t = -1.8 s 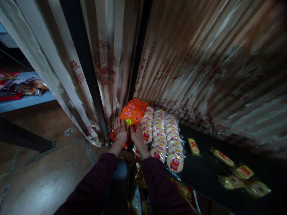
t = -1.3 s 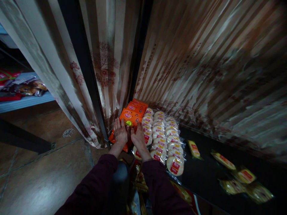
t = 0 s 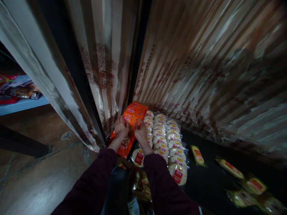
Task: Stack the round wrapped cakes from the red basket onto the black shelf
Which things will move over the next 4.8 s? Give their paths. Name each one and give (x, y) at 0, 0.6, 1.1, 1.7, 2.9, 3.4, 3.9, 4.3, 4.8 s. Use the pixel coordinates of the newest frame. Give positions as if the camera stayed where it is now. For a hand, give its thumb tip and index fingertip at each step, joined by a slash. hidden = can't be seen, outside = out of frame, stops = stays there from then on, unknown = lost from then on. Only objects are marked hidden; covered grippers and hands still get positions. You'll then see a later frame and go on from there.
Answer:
left hand: (126, 123)/(123, 116) (126, 119)/(123, 112) (126, 119)/(124, 112) (127, 117)/(125, 111) (142, 165)/(145, 154) (143, 170)/(142, 157) (142, 166)/(142, 153) (141, 160)/(141, 148) (141, 159)/(142, 148)
right hand: (137, 124)/(137, 119) (137, 123)/(139, 116) (137, 124)/(139, 116) (139, 122)/(140, 114) (157, 165)/(156, 152) (150, 156)/(151, 145) (149, 150)/(148, 142) (150, 147)/(148, 141) (147, 137)/(145, 130)

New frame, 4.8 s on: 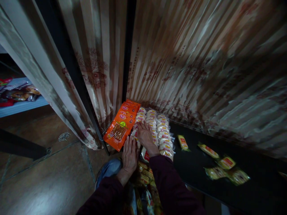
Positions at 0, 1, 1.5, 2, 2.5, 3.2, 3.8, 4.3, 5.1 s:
left hand: (135, 149)/(135, 139) (137, 150)/(137, 140) (136, 150)/(137, 140) (148, 164)/(149, 152) (147, 162)/(147, 149) (149, 157)/(149, 145) (150, 155)/(149, 143) (148, 153)/(148, 142) (157, 152)/(155, 139)
right hand: (139, 129)/(137, 124) (138, 121)/(138, 118) (154, 130)/(157, 122) (167, 159)/(174, 153) (163, 153)/(170, 145) (161, 149)/(166, 142) (163, 146)/(167, 139) (163, 146)/(166, 139) (166, 141)/(167, 135)

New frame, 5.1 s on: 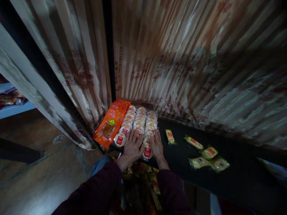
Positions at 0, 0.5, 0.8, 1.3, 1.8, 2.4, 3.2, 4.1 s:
left hand: (143, 146)/(142, 134) (146, 132)/(143, 124) (146, 130)/(143, 122) (145, 132)/(143, 124) (145, 194)/(152, 190) (126, 190)/(130, 181) (121, 193)/(122, 176) (120, 204)/(124, 179)
right hand: (152, 135)/(155, 130) (157, 128)/(159, 124) (158, 126)/(159, 123) (160, 124)/(161, 122) (163, 172)/(160, 161) (139, 190)/(136, 182) unknown

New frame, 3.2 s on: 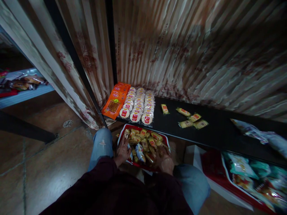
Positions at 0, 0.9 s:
left hand: (129, 149)/(129, 139) (129, 156)/(130, 141)

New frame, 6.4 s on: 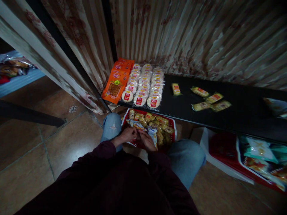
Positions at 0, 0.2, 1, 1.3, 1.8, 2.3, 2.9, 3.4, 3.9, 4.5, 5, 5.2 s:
round wrapped white cake with red label: hidden (137, 137) (142, 129) (142, 129) (149, 126) (155, 126) (147, 123) (141, 129) (144, 131) stops
small blue and white snack packet: (153, 136) (153, 136) (136, 141) stops
left hand: (135, 134)/(137, 134) (136, 128)/(138, 129) (136, 133)/(136, 134) (138, 120)/(137, 115) (140, 124)/(141, 120) (144, 126)/(141, 124) (137, 121)/(138, 121) (139, 128)/(139, 124) (139, 131)/(139, 126) (139, 129)/(141, 127) (142, 129)/(141, 128) (141, 130)/(140, 129)
right hand: (139, 134)/(136, 131) (139, 134)/(138, 130) (143, 132)/(141, 127) (144, 131)/(141, 127) (151, 127)/(151, 125) (157, 124)/(158, 123) (148, 128)/(146, 124) (145, 136)/(144, 126) (150, 131)/(149, 127) (148, 132)/(148, 127) (150, 130)/(148, 129) unknown

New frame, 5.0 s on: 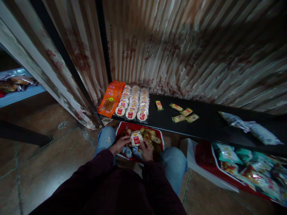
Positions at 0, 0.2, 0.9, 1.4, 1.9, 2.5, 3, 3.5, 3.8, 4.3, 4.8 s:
round wrapped white cake with red label: (136, 139) (136, 140) (134, 140) (135, 139) (135, 140) (134, 140) (134, 139) (133, 136) (133, 134) (134, 137) (130, 135)
left hand: (133, 140)/(132, 140) (133, 141)/(132, 141) (131, 138)/(131, 138) (132, 141)/(132, 139) (132, 141)/(131, 139) (132, 142)/(133, 139) (132, 140)/(132, 138) (131, 137)/(131, 132) (130, 135)/(130, 130) (132, 137)/(131, 134) (128, 132)/(131, 132)

